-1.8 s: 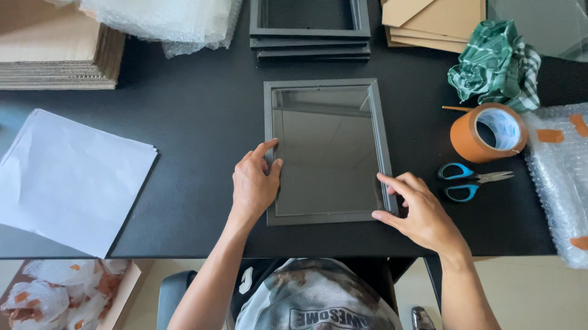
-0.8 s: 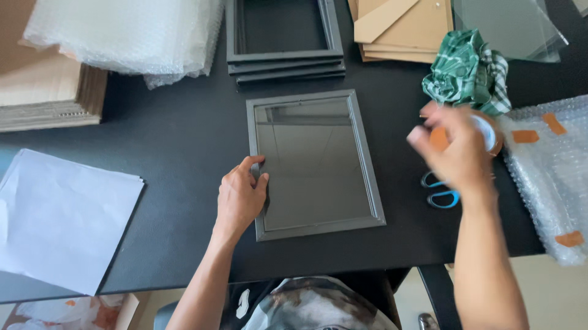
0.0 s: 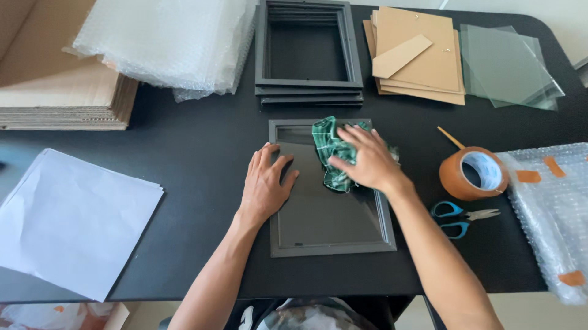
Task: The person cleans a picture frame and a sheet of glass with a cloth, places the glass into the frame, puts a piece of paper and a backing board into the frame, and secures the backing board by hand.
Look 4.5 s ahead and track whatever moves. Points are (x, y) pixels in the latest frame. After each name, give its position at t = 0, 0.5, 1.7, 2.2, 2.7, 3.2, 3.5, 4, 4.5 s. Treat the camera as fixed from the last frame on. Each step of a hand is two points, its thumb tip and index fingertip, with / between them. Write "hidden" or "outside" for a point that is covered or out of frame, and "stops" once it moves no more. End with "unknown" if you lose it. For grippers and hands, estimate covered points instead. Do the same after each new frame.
green plaid cloth: (342, 153) (347, 178) (358, 192) (424, 126) stops
white paper sheet with a dog photo: (77, 222) (77, 222) (77, 222) (77, 222) (77, 222) (77, 222) (77, 222) (77, 222) (82, 239)
left hand: (296, 174)/(290, 158) (291, 171)/(286, 154) (290, 167)/(290, 159) (309, 182)/(306, 173) (306, 185)/(303, 174) (295, 190)/(288, 179) (263, 207)/(257, 201) (157, 228)/(139, 230) (134, 239)/(130, 246)
right hand: (334, 159)/(338, 135) (342, 190)/(329, 171) (358, 193)/(342, 176) (331, 180)/(330, 162) (325, 192)/(327, 177) (308, 191)/(313, 179) (270, 206)/(270, 191) (177, 235)/(164, 222) (154, 215)/(148, 218)

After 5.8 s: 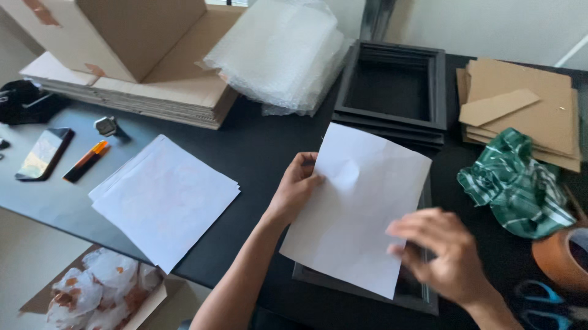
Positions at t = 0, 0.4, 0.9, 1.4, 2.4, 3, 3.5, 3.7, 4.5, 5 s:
white paper sheet with a dog photo: (358, 208) (383, 197) (382, 209) (389, 212) (369, 216) stops
left hand: (318, 179)/(321, 163) (353, 169)/(350, 152) (342, 173)/(333, 168) (340, 187)/(336, 187) (332, 201)/(328, 182) (330, 200)/(331, 183) (340, 204)/(342, 195) (344, 205)/(343, 193) (348, 202)/(344, 191) (404, 199)/(403, 184)
right hand: (378, 275)/(379, 250) (429, 188)/(455, 173) (430, 198)/(433, 204) (430, 207)/(438, 211) (401, 219)/(407, 197) (397, 227)/(398, 207) (390, 230)/(394, 222) (391, 226)/(396, 217) (406, 218)/(408, 212) (478, 199)/(485, 177)

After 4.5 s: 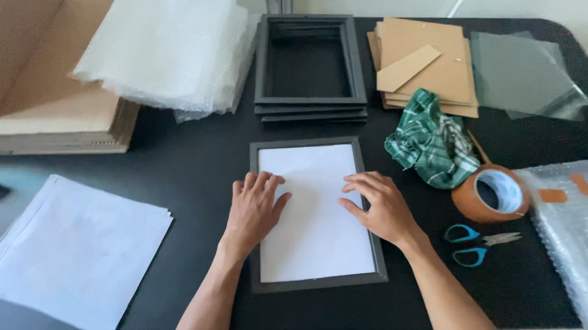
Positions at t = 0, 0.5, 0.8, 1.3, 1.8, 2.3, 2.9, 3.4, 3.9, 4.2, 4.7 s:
green plaid cloth: (432, 140) (432, 140) (432, 140) (432, 140) (432, 140) (432, 140) (432, 140) (432, 140) (432, 140) (419, 153) (284, 110)
brown backing board with stand: (424, 60) (424, 60) (424, 60) (422, 72) (444, 86) (470, 109) (320, 196) (319, 226) (319, 177) (329, 169) (326, 186)
left hand: (287, 200)/(281, 189) (339, 185)/(335, 169) (414, 112)/(407, 97) (402, 117)/(405, 85) (420, 106)/(412, 99) (336, 148)/(336, 149) (249, 212)/(257, 216) (261, 225)/(253, 242) (265, 158)/(281, 157) (275, 150)/(287, 148) (274, 171)/(284, 167)
right hand: (344, 202)/(345, 196) (401, 168)/(404, 144) (446, 100)/(453, 90) (452, 114)/(464, 97) (491, 113)/(496, 110) (526, 159)/(526, 142) (396, 235)/(382, 213) (386, 270)/(375, 251) (425, 185)/(426, 171) (431, 185)/(427, 152) (313, 146)/(280, 110)

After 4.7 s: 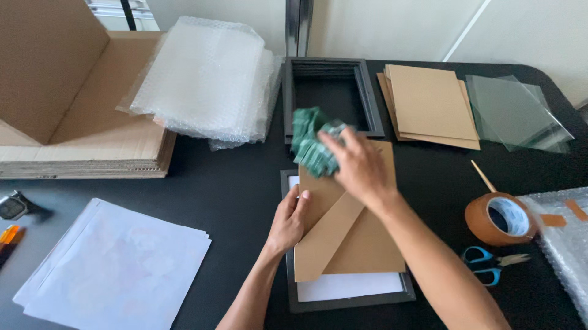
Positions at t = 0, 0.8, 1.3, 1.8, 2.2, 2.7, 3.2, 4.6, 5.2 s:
green plaid cloth: (318, 142) (358, 138) (352, 147) (339, 207) (329, 281) (374, 268) (435, 149) (429, 149) (449, 188)
brown backing board with stand: (347, 209) (340, 196) (336, 188) (342, 195) (333, 185) (331, 187) (345, 194) (375, 214) (368, 208)
left hand: (305, 195)/(312, 192) (295, 181)/(312, 170) (285, 176)/(303, 169) (300, 179)/(312, 179) (281, 182)/(296, 179) (281, 181)/(294, 175) (298, 173)/(302, 167) (315, 186)/(330, 188) (299, 185)/(309, 185)
right hand: (342, 173)/(314, 143) (374, 149)/(376, 118) (363, 175)/(350, 144) (366, 228)/(331, 217) (341, 281)/(318, 258) (387, 290)/(349, 264) (438, 152)/(443, 126) (429, 176)/(414, 147) (378, 270)/(365, 229)

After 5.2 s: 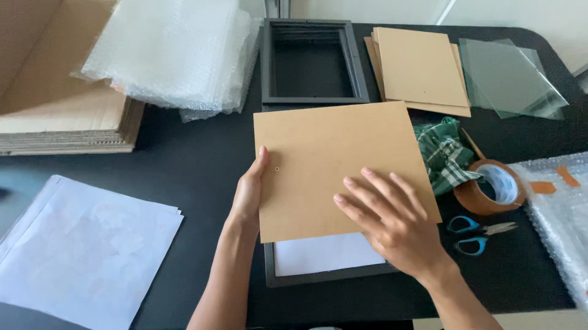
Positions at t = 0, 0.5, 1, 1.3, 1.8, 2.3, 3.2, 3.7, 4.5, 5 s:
brown backing board with stand: (342, 171) (340, 189) (330, 183) (323, 205) (325, 212) (320, 204) (320, 194) stops
left hand: (265, 148)/(280, 151) (280, 169)/(261, 130) (250, 200)/(263, 196) (267, 216)/(272, 214) (269, 223)/(273, 219) (273, 213)/(271, 212) (276, 206)/(269, 203) (276, 206)/(266, 197) (297, 261)/(290, 233) (309, 252)/(305, 234)
right hand: (353, 237)/(336, 193) (390, 225)/(393, 220) (373, 198)/(369, 179) (380, 227)/(370, 201) (386, 249)/(385, 212) (377, 231)/(373, 199) (371, 217)/(371, 193) (368, 216)/(370, 190) (369, 217)/(378, 198) (358, 232)/(355, 220)

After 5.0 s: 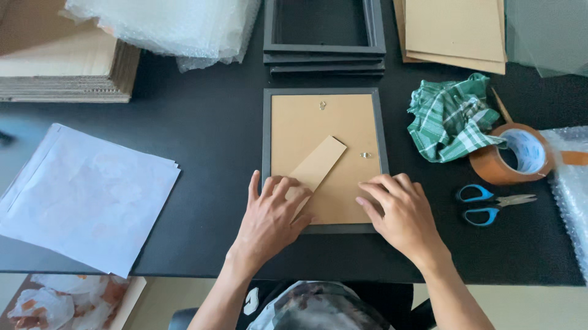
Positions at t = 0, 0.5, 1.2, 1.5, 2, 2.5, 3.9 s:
dark grey picture frame with glass: (324, 159) (324, 159) (327, 158) (330, 190) (330, 187) (326, 174) (326, 174)
brown backing board with stand: (325, 159) (325, 159) (327, 158) (330, 190) (330, 187) (326, 174) (326, 174)
left hand: (309, 217)/(307, 199) (314, 143)/(312, 126) (313, 129)/(313, 108) (318, 156)/(311, 124) (320, 156)/(314, 128) stops
right hand: (363, 200)/(361, 188) (347, 142)/(342, 131) (337, 125)/(339, 92) (340, 142)/(342, 115) (332, 138)/(328, 127) (332, 137)/(328, 127) (332, 140)/(329, 135)

